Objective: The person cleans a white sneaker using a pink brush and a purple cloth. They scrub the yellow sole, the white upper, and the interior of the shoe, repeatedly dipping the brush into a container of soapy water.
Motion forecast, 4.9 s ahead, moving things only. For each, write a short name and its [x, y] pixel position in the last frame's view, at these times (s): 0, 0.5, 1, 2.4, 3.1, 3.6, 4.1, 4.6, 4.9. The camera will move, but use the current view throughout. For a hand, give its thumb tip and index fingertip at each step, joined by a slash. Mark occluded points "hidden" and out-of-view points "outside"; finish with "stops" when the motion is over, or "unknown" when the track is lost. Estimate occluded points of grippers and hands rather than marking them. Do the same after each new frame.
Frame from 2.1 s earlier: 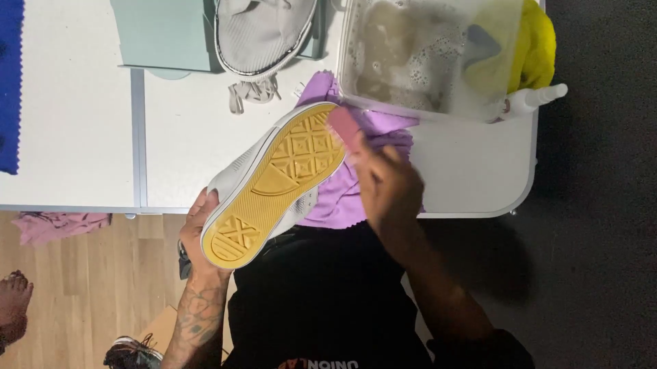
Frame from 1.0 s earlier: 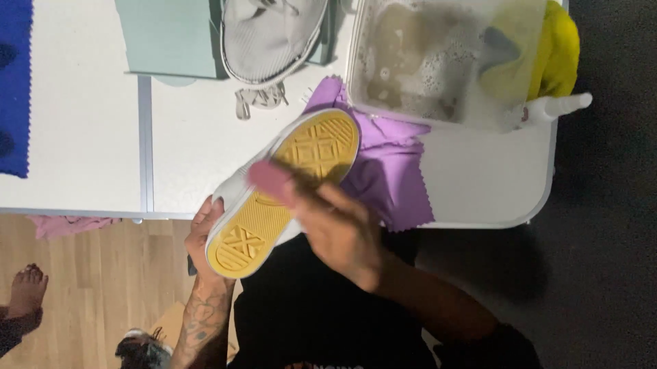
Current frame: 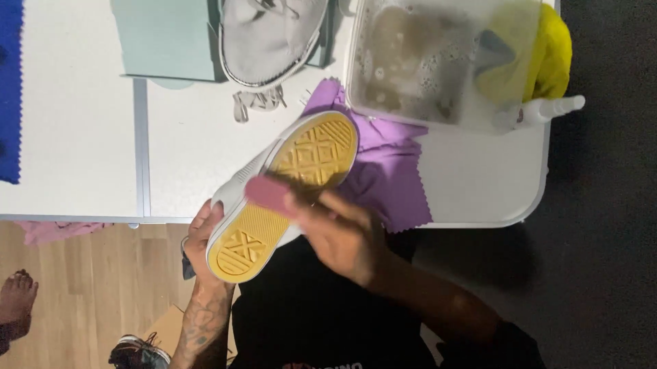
white unlaced sneaker with yellow sole: [280, 197] [278, 202] [276, 199] [270, 195] [289, 131] [298, 216] [287, 196] [288, 192] [288, 197]
pink brush: [284, 202] [355, 137] [336, 147] hidden hidden [364, 147] [292, 239] [299, 235] [309, 181]
left hand: [218, 216]/[228, 203] [217, 213]/[229, 204] [212, 215]/[224, 206] [215, 208]/[231, 204] [230, 206]/[249, 207] [249, 216]/[251, 232] [226, 212]/[242, 207] [233, 211]/[245, 215] [222, 199]/[248, 203]
right hand: [310, 203]/[300, 184] [360, 160]/[362, 137] [347, 171]/[343, 147] [309, 148]/[337, 92] [461, 233]/[475, 148] [438, 206]/[390, 162] [312, 252]/[300, 234] [314, 251]/[299, 232] [321, 193]/[302, 174]

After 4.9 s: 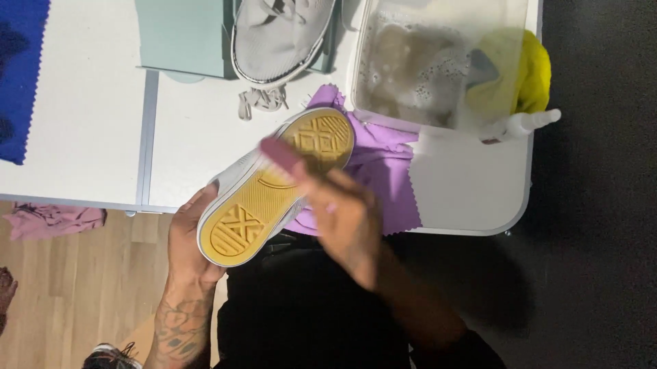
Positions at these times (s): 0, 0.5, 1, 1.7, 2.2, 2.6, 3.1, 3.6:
white unlaced sneaker with yellow sole: [275, 189] [277, 181] [280, 182] [282, 182] [277, 178] [273, 171] [277, 170] [281, 171]
pink brush: [294, 166] [265, 230] [283, 220] [290, 190] [223, 248] [227, 250] [266, 208] [342, 173]
left hand: [210, 185]/[235, 191] [209, 183]/[232, 178] [214, 184]/[232, 182] [218, 185]/[238, 181] [215, 190]/[220, 185] [211, 176]/[233, 169] [212, 175]/[228, 196] [213, 176]/[233, 180]
right hand: [305, 178]/[288, 159] [286, 243]/[276, 228] [304, 235]/[292, 220] [288, 233]/[292, 229] [242, 260]/[234, 237] [257, 256]/[242, 232] [285, 231]/[268, 218] [343, 200]/[342, 176]

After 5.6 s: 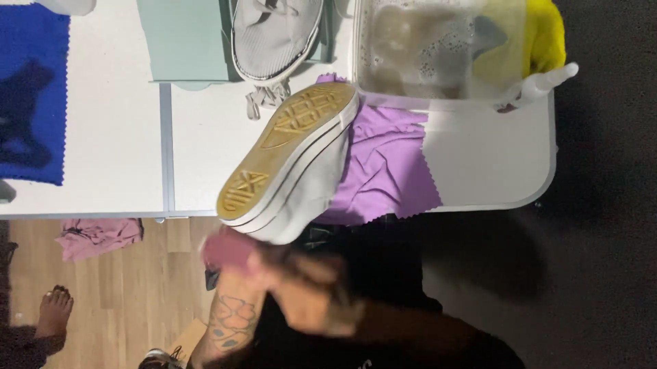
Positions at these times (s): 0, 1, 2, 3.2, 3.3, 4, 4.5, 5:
white unlaced sneaker with yellow sole: [293, 162] [290, 167] [299, 187] [307, 183] [305, 182] [297, 183] [297, 180] [292, 177]
pink brush: [244, 256] [303, 180] [372, 118] [324, 196] [353, 161] [398, 39] [438, 69] [435, 77]
left hand: [240, 188]/[260, 180] [244, 198]/[264, 192] [275, 201]/[276, 209] [267, 212]/[266, 205] [267, 212]/[265, 204] [263, 198]/[265, 188] [263, 194]/[267, 189] [254, 191]/[258, 185]
right hand: [271, 273]/[249, 260] [316, 201]/[311, 177] [388, 148]/[377, 119] [335, 211]/[326, 179] [353, 192]/[346, 158] [436, 52]/[398, 41] [458, 52]/[459, 65] [461, 61]/[463, 63]

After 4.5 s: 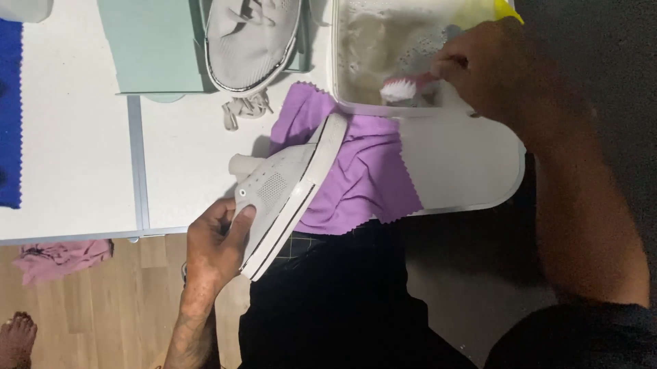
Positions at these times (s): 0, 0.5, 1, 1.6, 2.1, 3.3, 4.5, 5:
white unlaced sneaker with yellow sole: [285, 193] [280, 190] [301, 186] [272, 179] [272, 185] [268, 190] stops
pink brush: [421, 82] [419, 90] [402, 96] [395, 112] [385, 107] [427, 124] [324, 137] [438, 90]
left hand: [250, 209]/[254, 203] [241, 206]/[244, 200] [264, 204]/[251, 171] [295, 211]/[281, 222] [343, 251]/[303, 192] [330, 196]/[322, 180] stops
right hand: [440, 66]/[441, 78] [443, 76]/[445, 78] [425, 106]/[444, 122] [409, 161]/[403, 134] [406, 146]/[407, 142] [399, 168]/[400, 121] [333, 161]/[318, 137] [438, 107]/[442, 79]

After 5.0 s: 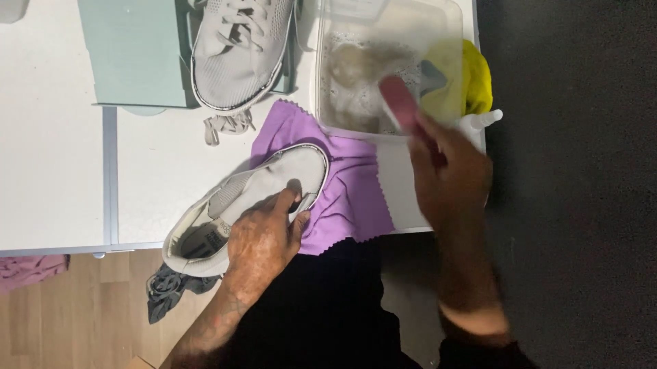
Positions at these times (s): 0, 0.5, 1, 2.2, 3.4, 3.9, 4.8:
white unlaced sneaker with yellow sole: [246, 209] [253, 213] [267, 212] [224, 212] [213, 214] [215, 236] [215, 236]
pink brush: [413, 121] [437, 113] [398, 115] stops
small white spray bottle with red label: [476, 122] [477, 125] [477, 127] [308, 213] hidden [201, 179] [149, 251]
left hand: [308, 217]/[298, 199] [193, 243]/[179, 199] [162, 224]/[261, 170] [193, 155]/[190, 156] [179, 141]/[191, 160] [188, 223]/[136, 185] [89, 193]/[170, 250]
right hand: [412, 137]/[416, 111] [467, 102]/[453, 94] [475, 127]/[498, 113] [301, 189]/[304, 228] [186, 197]/[233, 185] [153, 127]/[184, 173] [212, 280]/[207, 240]

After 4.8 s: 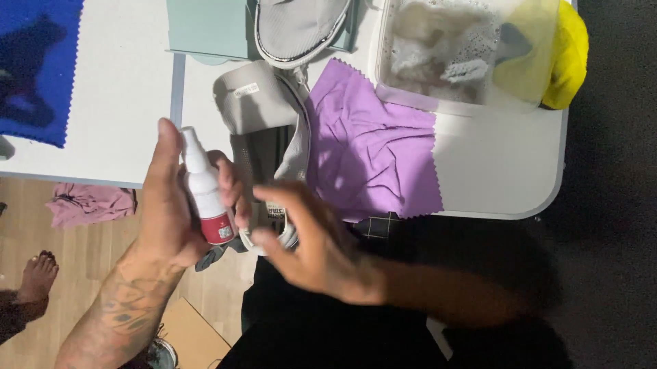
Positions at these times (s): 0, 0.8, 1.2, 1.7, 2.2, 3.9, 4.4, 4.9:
white unlaced sneaker with yellow sole: [269, 154] [269, 157] [268, 161] [274, 163] [275, 163] [268, 157] [266, 161] [261, 169]
small white spray bottle with red label: [206, 193] [219, 193] [240, 212] [238, 204] [240, 190] [637, 54] [611, 31] [576, 1]
left hand: [162, 129]/[225, 194] [211, 133]/[235, 208] [266, 155]/[261, 216] [271, 153]/[265, 198] [263, 144]/[263, 186] [302, 243]/[283, 230] [266, 200]/[240, 180] [256, 227]/[258, 194]
right hand: [258, 231]/[257, 191] [264, 213]/[263, 193] [294, 201]/[283, 164] [302, 201]/[289, 172] [290, 190]/[302, 167] [628, 38]/outside unknown

